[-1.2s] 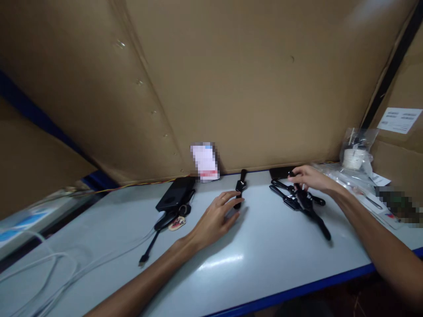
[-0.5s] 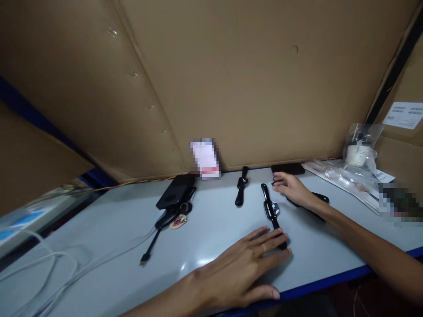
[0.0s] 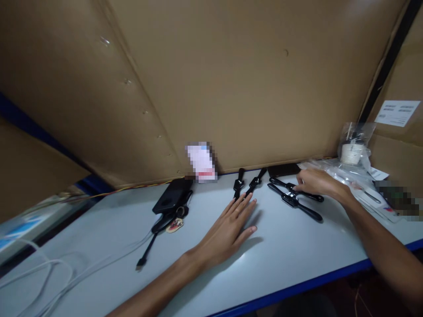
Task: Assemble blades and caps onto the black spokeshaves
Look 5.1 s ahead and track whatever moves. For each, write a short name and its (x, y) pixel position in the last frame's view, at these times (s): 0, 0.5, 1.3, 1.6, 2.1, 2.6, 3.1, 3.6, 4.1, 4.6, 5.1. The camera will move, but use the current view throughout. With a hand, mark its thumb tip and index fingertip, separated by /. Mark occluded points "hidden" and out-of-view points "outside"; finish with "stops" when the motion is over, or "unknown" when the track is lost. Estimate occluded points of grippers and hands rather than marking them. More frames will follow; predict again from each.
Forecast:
black smartwatch: (291, 201) (275, 194) (256, 183) stops
black smartwatch: (293, 188) (294, 187) (295, 191) (300, 209) (284, 205) (261, 202) (258, 215) stops
left hand: (255, 227)/(259, 201) (253, 227)/(256, 206) (253, 229)/(261, 212) (241, 211)/(249, 204) (237, 207)/(244, 201) (237, 207)/(244, 200) (246, 219)/(251, 208) (252, 228)/(244, 219) (253, 229)/(241, 228) (253, 230)/(243, 230) (252, 231)/(244, 231)
right hand: (297, 189)/(302, 190) (283, 205)/(278, 204) (306, 193)/(302, 194) (311, 202)/(302, 207) (298, 202)/(295, 208) (275, 200)/(275, 200) (264, 209)/(272, 207) (258, 215)/(264, 216) (261, 214)/(265, 217) (262, 215)/(258, 215) (266, 214)/(267, 217)

